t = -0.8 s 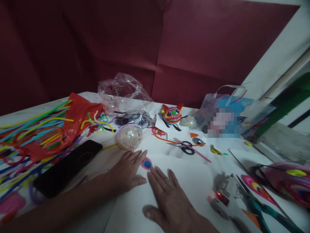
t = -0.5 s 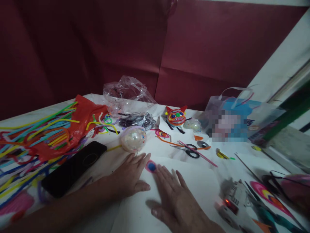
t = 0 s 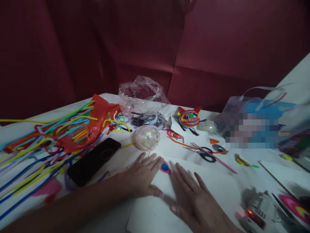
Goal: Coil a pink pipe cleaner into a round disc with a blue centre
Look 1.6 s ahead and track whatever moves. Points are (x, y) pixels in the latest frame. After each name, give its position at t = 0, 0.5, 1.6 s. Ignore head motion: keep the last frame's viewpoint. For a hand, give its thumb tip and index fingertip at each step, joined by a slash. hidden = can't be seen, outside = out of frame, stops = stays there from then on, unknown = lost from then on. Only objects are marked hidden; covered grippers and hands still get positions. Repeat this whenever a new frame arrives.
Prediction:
right hand: (169, 204)/(169, 171) (165, 197)/(169, 169) (164, 194)/(167, 167)

